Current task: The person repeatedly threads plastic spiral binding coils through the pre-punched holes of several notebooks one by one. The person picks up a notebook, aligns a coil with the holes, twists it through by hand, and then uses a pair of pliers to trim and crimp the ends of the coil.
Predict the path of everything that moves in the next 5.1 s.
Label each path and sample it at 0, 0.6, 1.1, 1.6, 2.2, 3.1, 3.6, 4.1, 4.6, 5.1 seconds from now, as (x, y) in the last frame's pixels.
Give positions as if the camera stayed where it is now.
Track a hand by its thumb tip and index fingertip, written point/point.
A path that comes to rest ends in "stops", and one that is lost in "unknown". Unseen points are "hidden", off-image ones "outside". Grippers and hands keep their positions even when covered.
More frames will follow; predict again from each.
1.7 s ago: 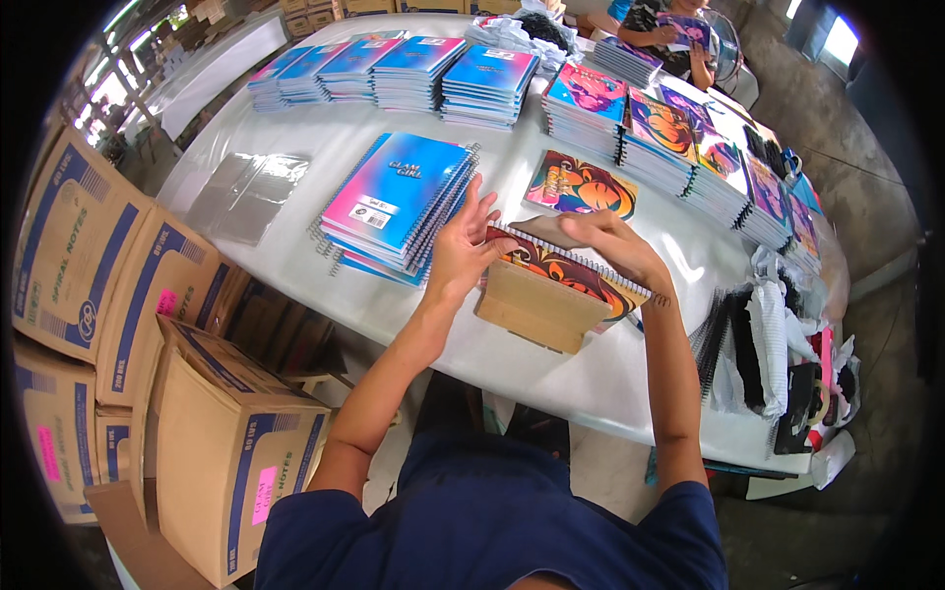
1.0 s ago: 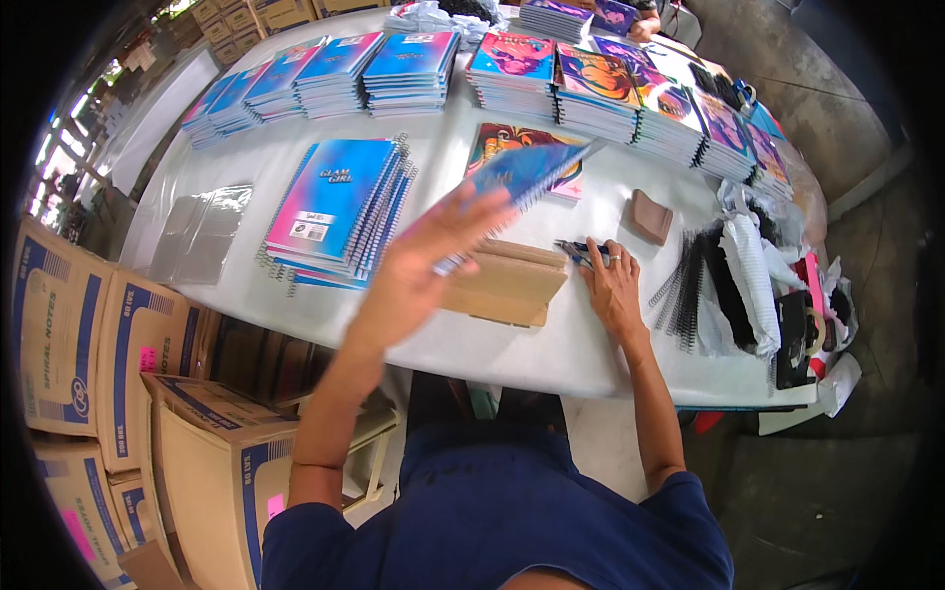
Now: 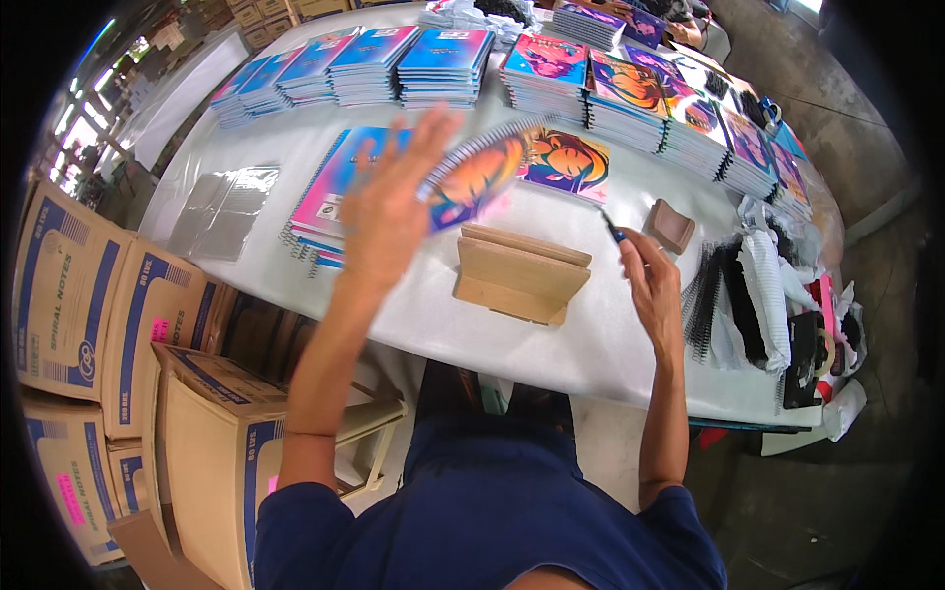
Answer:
Glam Girl notebook: (470, 180) (355, 132) (341, 152) (360, 192) (354, 181) stops
Glam Girl notebook: (565, 159) (565, 159) (565, 159) (550, 160) (570, 144) (563, 245) (581, 248) (581, 248) (552, 247) (549, 251)
blue-handled pliers: (617, 235) (619, 266) stops
black spiral coil: (472, 150) (355, 127) (283, 168) hidden hidden hidden hidden hidden hidden hidden
black spiral coil: hidden hidden hidden hidden hidden hidden hidden (695, 278) (665, 271) (632, 285)
left hand: (447, 184)/(460, 124) (319, 166)/(320, 126) (297, 131)/(301, 116) (332, 162)/(335, 126) (493, 148)/(466, 101) (467, 234)/(428, 168) (448, 225)/(418, 164) (546, 236)/(551, 168) (608, 259)/(623, 224) (614, 285)/(635, 239)
right hand: (620, 250)/(616, 238) (529, 160)/(544, 118) (387, 166)/(378, 139) (576, 180)/(609, 179) (620, 176)/(636, 174) (708, 250)/(714, 248) (707, 251)/(708, 249) (711, 245)/(712, 237) (647, 269)/(638, 255) (630, 291)/(628, 279)

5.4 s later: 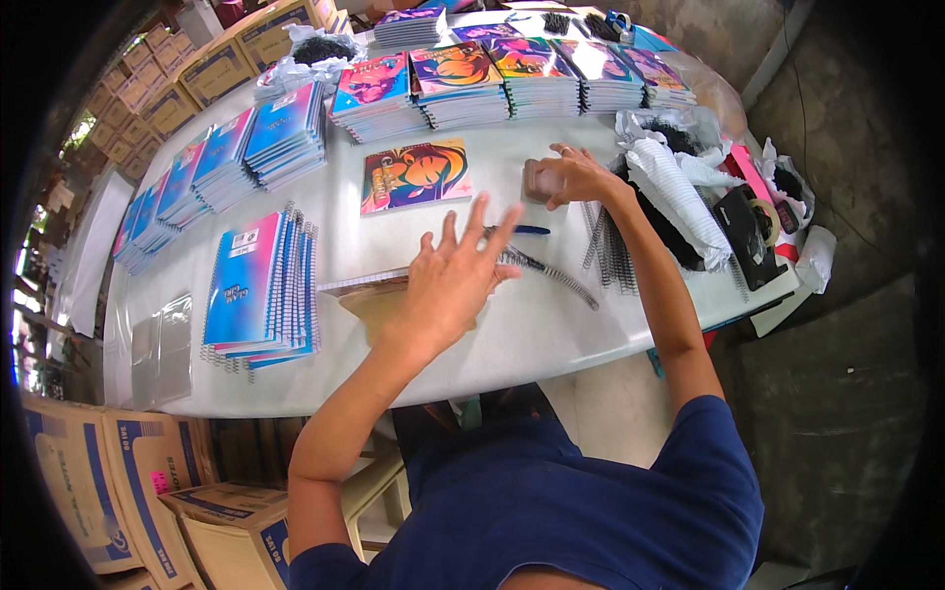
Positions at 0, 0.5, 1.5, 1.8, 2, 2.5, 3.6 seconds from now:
brown rubber pad: (543, 180) (504, 222) (497, 223) (468, 235) (473, 220) (447, 232) (391, 233)
black spiral coil: (549, 273) (531, 247) (517, 246) (495, 250) (494, 244) (480, 247) (442, 253)
left hand: (508, 280)/(510, 220) (482, 271)/(453, 186) (460, 267)/(420, 190) (445, 266)/(408, 192) (437, 266)/(398, 193) (427, 268)/(384, 195) (362, 277)/(295, 242)
right hand: (548, 209)/(534, 182) (523, 222)/(494, 230) (508, 206)/(476, 204) (483, 220)/(459, 217) (476, 204)/(452, 211) (455, 219)/(447, 219) (404, 218)/(394, 228)

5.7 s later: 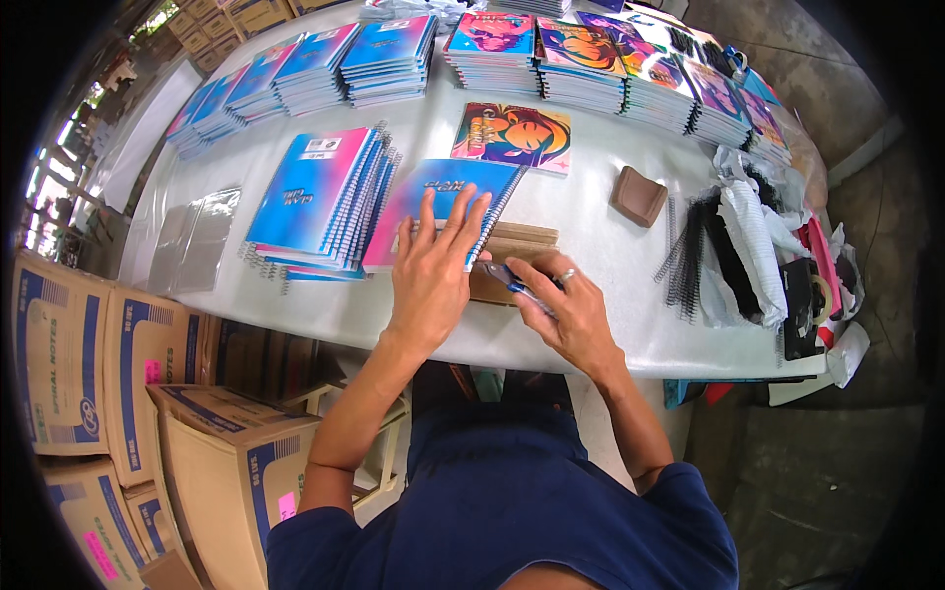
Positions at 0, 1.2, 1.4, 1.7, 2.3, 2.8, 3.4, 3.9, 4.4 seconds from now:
Glam Girl notebook: (443, 214) (309, 186) stops
Glam Girl notebook: (512, 137) (513, 139) (516, 140) (521, 123) (519, 211) (509, 229) (487, 225) (496, 226) (482, 229)
blue-handled pliers: (517, 283) (584, 229) stops
black spiral coil: (499, 215) (349, 186) stops
black spiral coil: hidden hidden hidden hidden hidden hidden (669, 249) (663, 224) (605, 240)
left hand: (460, 252)/(483, 195) (365, 238)/(363, 185) (412, 224)/(418, 170) (436, 177)/(387, 121) (428, 202)/(454, 177) (433, 220)/(397, 155) (412, 231)/(367, 176) (545, 234)/(539, 158) (564, 238)/(578, 190)
right hand: (514, 303)/(509, 268) (536, 154)/(573, 131) (545, 156)/(573, 143) (557, 142)/(568, 124) (571, 240)/(579, 218) (560, 270)/(580, 229) (666, 202)/(673, 201) (630, 211)/(626, 204) (587, 241)/(585, 230)

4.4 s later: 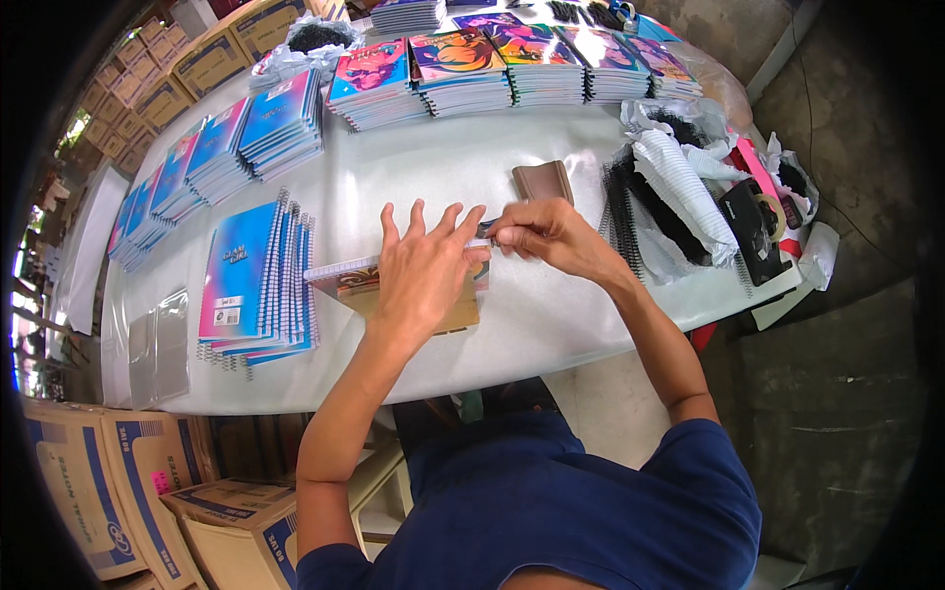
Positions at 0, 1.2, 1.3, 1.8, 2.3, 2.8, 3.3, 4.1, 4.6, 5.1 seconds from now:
Glam Girl notebook: (396, 271) (390, 272) (389, 271) (393, 270) (397, 275) (396, 271) (404, 262) (414, 260) (376, 216) (390, 255)
blue-handled pliers: (489, 230) (489, 230) (489, 230) (489, 230) (489, 230) (489, 230) (489, 230) (489, 230) (492, 229) (480, 326)
brown rubber pad: (542, 183) (486, 228) (493, 205) (476, 198) (439, 222) (399, 241) (384, 237) (415, 198) (556, 167) (556, 167)
black spiral coil: (517, 242) (529, 254) (543, 256) (514, 237) (482, 247) (455, 249) (425, 243) (411, 247) (382, 221) (449, 251)
left hand: (478, 253)/(477, 202) (481, 264)/(448, 168) (475, 262)/(438, 168) (438, 265)/(391, 175) (410, 275)/(364, 186) (385, 278)/(327, 191) (361, 270)/(291, 223) (342, 268)/(327, 231) (348, 286)/(338, 230) (443, 302)/(440, 254)
right hand: (499, 250)/(495, 239) (516, 218)/(500, 224) (514, 206)/(499, 216) (492, 186)/(474, 209) (450, 207)/(449, 221) (415, 209)/(415, 223) (390, 215)/(414, 231) (431, 192)/(446, 192) (500, 237)/(493, 214) (485, 338)/(469, 302)

